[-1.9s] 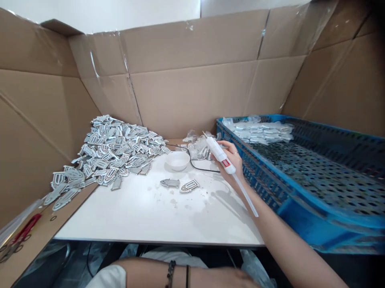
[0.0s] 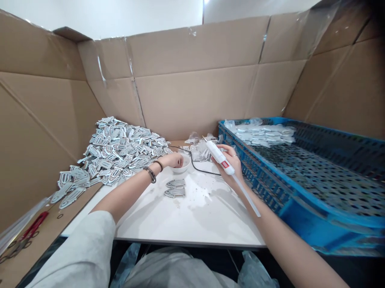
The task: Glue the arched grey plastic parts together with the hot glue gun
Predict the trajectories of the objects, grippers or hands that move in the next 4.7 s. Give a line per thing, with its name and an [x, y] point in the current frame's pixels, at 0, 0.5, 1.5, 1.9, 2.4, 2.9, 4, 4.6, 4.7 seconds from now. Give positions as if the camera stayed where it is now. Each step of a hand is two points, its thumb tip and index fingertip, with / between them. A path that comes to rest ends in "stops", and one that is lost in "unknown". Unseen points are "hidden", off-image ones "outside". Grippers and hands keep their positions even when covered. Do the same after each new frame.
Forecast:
white hot glue gun: [220, 158] [219, 159] [216, 161] [215, 161] [215, 161] [214, 161] [214, 162] [209, 167] [206, 169]
arched grey plastic part: [176, 183] [176, 183] [176, 183] [176, 183] [176, 183] [176, 184] [170, 175] stops
left hand: [178, 167]/[181, 168] [182, 159]/[180, 160] [176, 179]/[173, 184] [172, 181]/[172, 184] [179, 178]/[182, 179] [176, 182]/[184, 186] [173, 168]/[176, 172] [177, 173]/[176, 172] [178, 174]/[177, 171]
right hand: [213, 156]/[215, 155] [211, 158]/[215, 162] [208, 163]/[212, 166] [209, 161]/[212, 163] [208, 163]/[213, 167] [207, 163]/[211, 166] [207, 163]/[211, 167] [200, 169]/[208, 174] [197, 173]/[206, 177]

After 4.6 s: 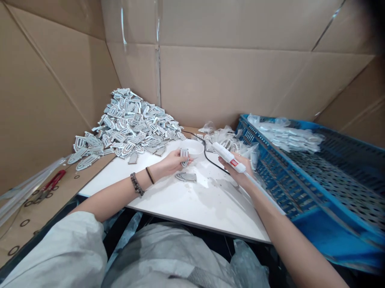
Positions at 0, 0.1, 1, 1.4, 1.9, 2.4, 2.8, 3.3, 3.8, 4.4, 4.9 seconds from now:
white hot glue gun: [229, 158] [225, 160] [216, 166] [217, 166] [217, 165] [227, 156] [226, 157] [222, 163] [220, 166] [221, 166] [224, 162]
arched grey plastic part: [184, 157] [186, 155] [192, 158] [192, 158] [192, 158] [190, 160] [187, 152] [189, 151] [193, 155] [194, 155] [197, 162]
left hand: [192, 158]/[190, 156] [193, 159]/[192, 156] [199, 161]/[194, 157] [200, 161]/[194, 156] [200, 161]/[194, 156] [197, 161]/[192, 157] [191, 155]/[188, 157] [193, 153]/[188, 156] [196, 156]/[193, 158] [196, 157]/[193, 159] [200, 164]/[197, 167]
right hand: [219, 159]/[225, 165] [215, 161]/[222, 167] [209, 168]/[215, 172] [209, 168]/[216, 174] [214, 166]/[221, 174] [219, 158]/[227, 168] [219, 157]/[227, 168] [215, 163]/[219, 170] [214, 166]/[215, 171] [216, 166]/[223, 174] [218, 163]/[225, 172]

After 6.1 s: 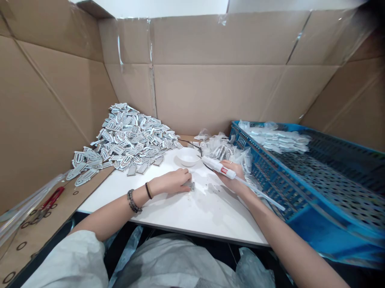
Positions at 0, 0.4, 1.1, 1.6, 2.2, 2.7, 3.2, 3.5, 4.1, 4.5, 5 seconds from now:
arched grey plastic part: [189, 186] [191, 174] [189, 182] [191, 191] [189, 183] [193, 185] [191, 175] [187, 172] [184, 168] [183, 167] [185, 165]
left hand: [189, 192]/[188, 183] [193, 175]/[192, 173] [194, 171]/[188, 175] [197, 189]/[194, 185] [195, 179]/[189, 180] [194, 188]/[196, 184] [197, 179]/[194, 179] [192, 169]/[193, 169] [190, 164]/[190, 164] stops
right hand: [216, 169]/[221, 176] [216, 169]/[219, 175] [216, 169]/[220, 175] [216, 168]/[220, 175] [216, 167]/[221, 174] [216, 167]/[223, 174] [216, 168]/[222, 175] [215, 168]/[220, 175] [207, 171]/[214, 179] [207, 173]/[213, 179] [209, 171]/[215, 179]

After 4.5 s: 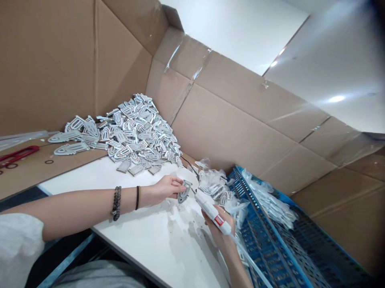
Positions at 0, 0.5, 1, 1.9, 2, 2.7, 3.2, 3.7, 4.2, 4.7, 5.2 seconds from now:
white hot glue gun: [214, 212] [215, 212] [215, 213] [210, 213] [210, 213] [211, 214] [220, 210] [225, 210] [218, 211] stops
arched grey plastic part: [183, 191] [185, 190] [184, 188] [187, 194] [186, 194] [187, 193] [185, 190] [188, 186] [189, 186] [193, 190] [194, 191]
left hand: [190, 189]/[187, 187] [191, 187]/[188, 187] [191, 190]/[187, 186] [194, 200]/[190, 185] [193, 200]/[189, 186] [194, 200]/[188, 189] [188, 197]/[187, 191] [190, 191]/[187, 189] [195, 187]/[186, 190] [197, 195]/[190, 194] [199, 195]/[192, 195]
right hand: [205, 210]/[206, 219] [208, 208]/[208, 219] [209, 209]/[209, 218] [205, 212]/[206, 219] [205, 213]/[206, 220] [210, 215]/[212, 223] [216, 208]/[215, 216] [216, 206]/[220, 220] [210, 208]/[213, 221] [207, 209]/[209, 219] [211, 211]/[214, 222]

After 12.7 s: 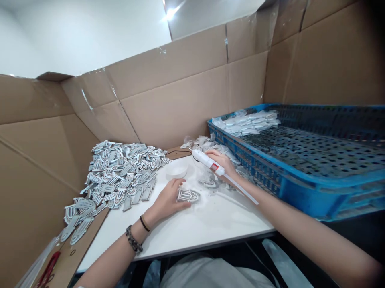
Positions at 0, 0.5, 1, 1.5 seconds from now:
arched grey part in a clear bag: [188, 195] [184, 187] stops
left hand: [191, 203]/[187, 182] [183, 183]/[180, 176] [186, 194]/[185, 181] [180, 182]/[179, 178]

